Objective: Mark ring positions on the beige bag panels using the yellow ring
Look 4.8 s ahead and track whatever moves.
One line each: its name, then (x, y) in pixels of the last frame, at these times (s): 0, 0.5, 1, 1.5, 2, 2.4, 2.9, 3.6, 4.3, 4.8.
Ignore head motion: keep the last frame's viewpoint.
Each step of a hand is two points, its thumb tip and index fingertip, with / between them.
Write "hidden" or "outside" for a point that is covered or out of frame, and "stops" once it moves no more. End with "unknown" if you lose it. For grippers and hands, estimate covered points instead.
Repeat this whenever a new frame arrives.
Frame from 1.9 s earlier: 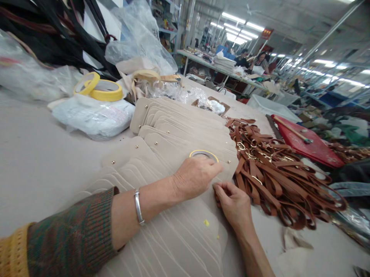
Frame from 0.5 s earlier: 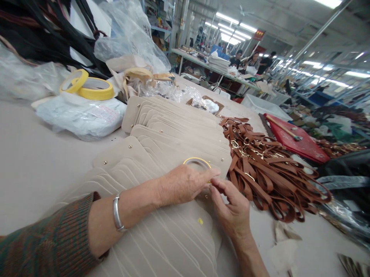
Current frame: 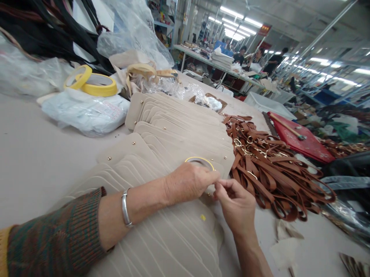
thin yellow tape ring: (199, 166) (201, 169) (192, 172) (191, 171) (195, 165) (202, 165) (202, 170) (201, 169) (192, 166) (194, 156)
left hand: (210, 183)/(209, 184) (210, 183)/(211, 185) (200, 187)/(201, 189) (198, 186)/(201, 187) (205, 182)/(205, 183) (213, 180)/(221, 173) (212, 188)/(219, 180) (211, 182)/(210, 186) (201, 180)/(201, 183) (200, 169)/(203, 172)
right hand: (218, 184)/(215, 186) (221, 183)/(221, 187) (208, 192)/(210, 200) (213, 192)/(216, 192) (210, 193)/(208, 195) (210, 202)/(213, 219) (219, 188)/(214, 187) (220, 180)/(221, 184) (213, 184)/(215, 184) (213, 185)/(210, 189)

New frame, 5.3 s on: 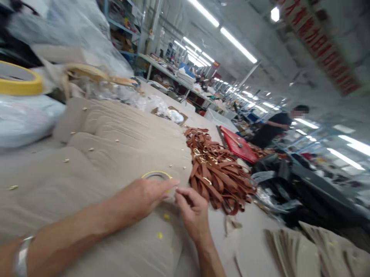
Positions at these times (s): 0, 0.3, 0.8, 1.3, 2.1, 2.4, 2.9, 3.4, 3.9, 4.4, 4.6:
thin yellow tape ring: (157, 181) (156, 182) (154, 182) (147, 180) (141, 188) (141, 187) (141, 187) (141, 187) (141, 187) (140, 186) (144, 183)
left hand: (165, 194)/(177, 186) (168, 200)/(172, 191) (164, 198)/(164, 199) (159, 194)/(157, 197) (146, 208)/(148, 209) (146, 207)/(149, 208) (147, 208)/(148, 208) (146, 208)/(148, 208) (147, 207)/(149, 207) (150, 204)/(148, 206) (155, 199)/(153, 202)
right hand: (178, 197)/(173, 195) (174, 200)/(169, 196) (172, 196)/(171, 199) (171, 195)/(173, 197) (161, 206)/(162, 212) (161, 204)/(164, 201) (163, 203)/(165, 199) (161, 203)/(165, 211) (165, 201)/(168, 201) (162, 202)/(158, 206) (163, 206)/(163, 217)

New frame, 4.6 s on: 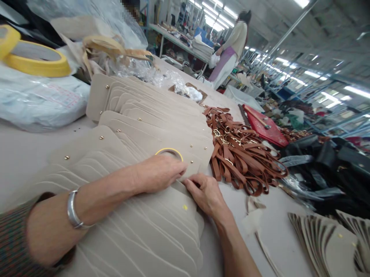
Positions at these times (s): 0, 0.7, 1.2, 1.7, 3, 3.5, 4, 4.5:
thin yellow tape ring: (169, 159) (178, 161) (179, 158) (170, 156) (176, 153) (179, 157) (176, 154) (170, 150)
left hand: (179, 174)/(178, 177) (188, 175)/(195, 167) (190, 174)/(190, 176) (180, 169)/(179, 173) (187, 167)/(194, 160) (188, 172)/(190, 169) (185, 165)/(187, 167) (181, 162)/(180, 164)
right hand: (187, 181)/(187, 190) (196, 176)/(191, 174) (197, 170)/(196, 174) (195, 170)/(194, 173) (197, 173)/(196, 170) (196, 172)/(193, 171) (193, 163)/(194, 167) (192, 167)/(192, 169)

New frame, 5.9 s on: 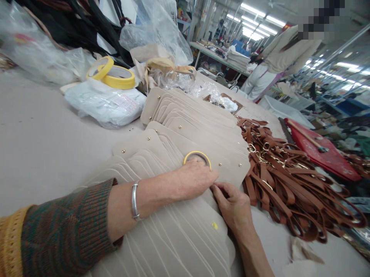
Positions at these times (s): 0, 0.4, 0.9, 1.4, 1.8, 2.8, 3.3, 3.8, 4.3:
thin yellow tape ring: (197, 163) (209, 164) (211, 165) (210, 164) (200, 161) (198, 161) stops
left hand: (207, 178)/(207, 181) (219, 180)/(226, 177) (223, 184)/(226, 177) (219, 178)/(220, 180) (209, 175)/(210, 178) stops
right hand: (215, 187)/(211, 188) (221, 187)/(218, 195) (230, 185)/(224, 183) (230, 175)/(228, 180) (225, 173)/(222, 174) (222, 176)/(223, 174) (226, 172)/(225, 179) (223, 171)/(224, 171) (221, 172)/(219, 172)

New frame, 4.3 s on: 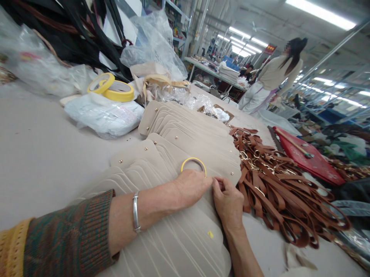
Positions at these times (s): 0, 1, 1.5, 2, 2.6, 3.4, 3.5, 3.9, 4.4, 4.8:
thin yellow tape ring: (193, 170) (209, 171) (209, 169) (203, 169) (199, 172) (206, 173) (213, 175) (211, 178) (209, 178) (206, 170)
left hand: (203, 184)/(204, 187) (216, 188)/(224, 180) (218, 184)/(216, 191) (214, 181)/(213, 184) (207, 185)/(208, 187) (218, 191)/(218, 192) (220, 191)/(223, 193) (223, 197)/(234, 188) (219, 195)/(219, 196) (213, 185)/(214, 188)
right hand: (217, 180)/(215, 181) (226, 189)/(219, 187) (227, 186)/(222, 191) (233, 199)/(230, 201) (223, 200)/(221, 204) (223, 202)/(221, 213) (225, 202)/(225, 219) (231, 200)/(228, 191) (228, 197)/(225, 197) (236, 189)/(234, 190)

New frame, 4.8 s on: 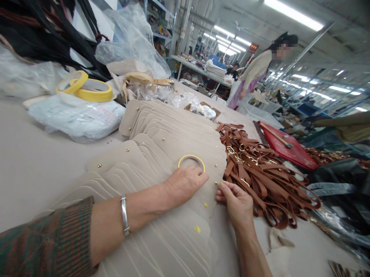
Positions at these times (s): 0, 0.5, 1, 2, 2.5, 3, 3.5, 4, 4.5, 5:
left hand: (199, 181)/(200, 184) (197, 182)/(197, 185) (194, 182)/(195, 185) (204, 189)/(206, 186) (207, 184)/(206, 185) (202, 176)/(205, 183) (195, 176)/(195, 178) (194, 177)/(195, 178) (192, 177)/(195, 179) (200, 180)/(206, 179)
right hand: (220, 183)/(220, 184) (214, 183)/(214, 186) (215, 187)/(214, 188) (213, 190)/(210, 189) (214, 181)/(213, 186) (224, 178)/(220, 182) (213, 184)/(211, 187) (208, 185)/(208, 187) (212, 188)/(210, 189) (207, 192)/(207, 203)

